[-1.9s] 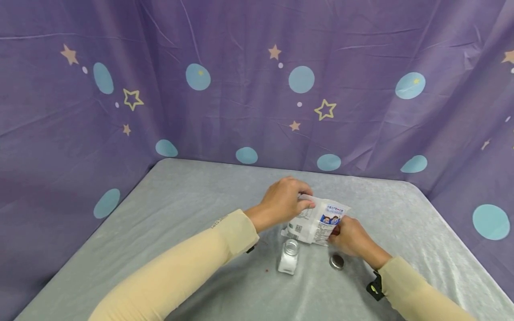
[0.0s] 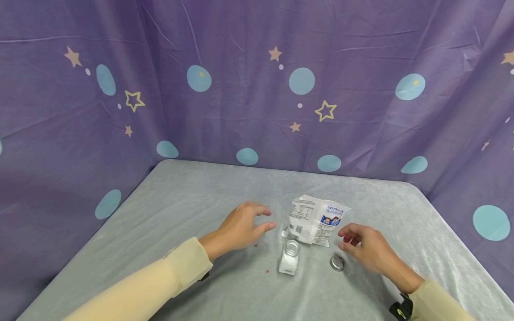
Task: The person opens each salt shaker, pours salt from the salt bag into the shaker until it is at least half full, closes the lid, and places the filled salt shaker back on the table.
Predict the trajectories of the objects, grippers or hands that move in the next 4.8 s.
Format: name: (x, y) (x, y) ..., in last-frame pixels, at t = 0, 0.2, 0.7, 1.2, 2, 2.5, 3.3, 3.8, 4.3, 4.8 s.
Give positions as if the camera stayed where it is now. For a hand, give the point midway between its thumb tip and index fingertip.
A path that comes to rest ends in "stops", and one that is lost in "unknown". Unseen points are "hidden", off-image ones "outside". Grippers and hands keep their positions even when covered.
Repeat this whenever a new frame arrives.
left hand: (268, 219) (265, 222) (264, 227) (263, 231) (262, 236) (263, 239) (263, 241) (266, 247) (275, 254) (280, 256)
right hand: (333, 241) (333, 242) (332, 244) (331, 250) (328, 261) (329, 263) (328, 265) (327, 266) (326, 266) (323, 266)

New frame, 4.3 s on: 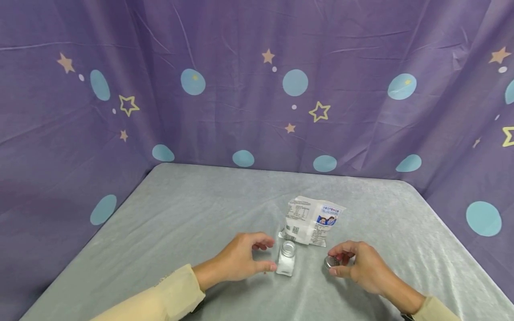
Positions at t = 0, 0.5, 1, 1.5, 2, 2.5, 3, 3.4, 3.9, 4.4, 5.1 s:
perforated metal shaker lid: (331, 261) (329, 262) (327, 261) (323, 258) (318, 255) (312, 250) (306, 246) (302, 244) (294, 244) (292, 245) (289, 246)
left hand: (271, 255) (276, 257) (278, 258) (281, 258) (283, 262) stops
right hand: (322, 266) (319, 266) (317, 262) (314, 261) (309, 257) (303, 253) (296, 250) (292, 248) (286, 248) (282, 249) (281, 250)

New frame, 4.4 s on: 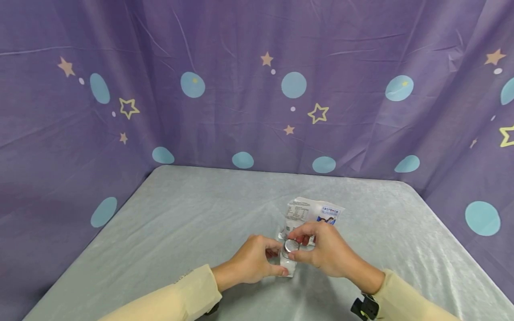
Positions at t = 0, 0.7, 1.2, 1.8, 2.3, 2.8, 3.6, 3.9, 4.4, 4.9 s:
perforated metal shaker lid: (292, 245) (289, 247) (290, 247) (291, 248) (295, 248) (302, 250) stops
right hand: (282, 250) (281, 251) (281, 252) (282, 252) (286, 252) (292, 254) stops

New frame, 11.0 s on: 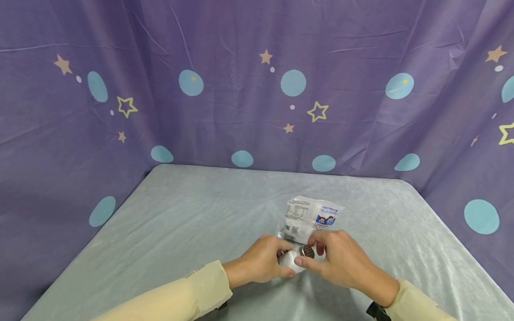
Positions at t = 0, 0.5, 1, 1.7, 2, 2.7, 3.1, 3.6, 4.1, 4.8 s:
perforated metal shaker lid: (307, 251) (307, 253) (308, 251) (307, 253) (308, 253) (308, 252) (308, 252) (306, 252) (301, 251) (290, 248)

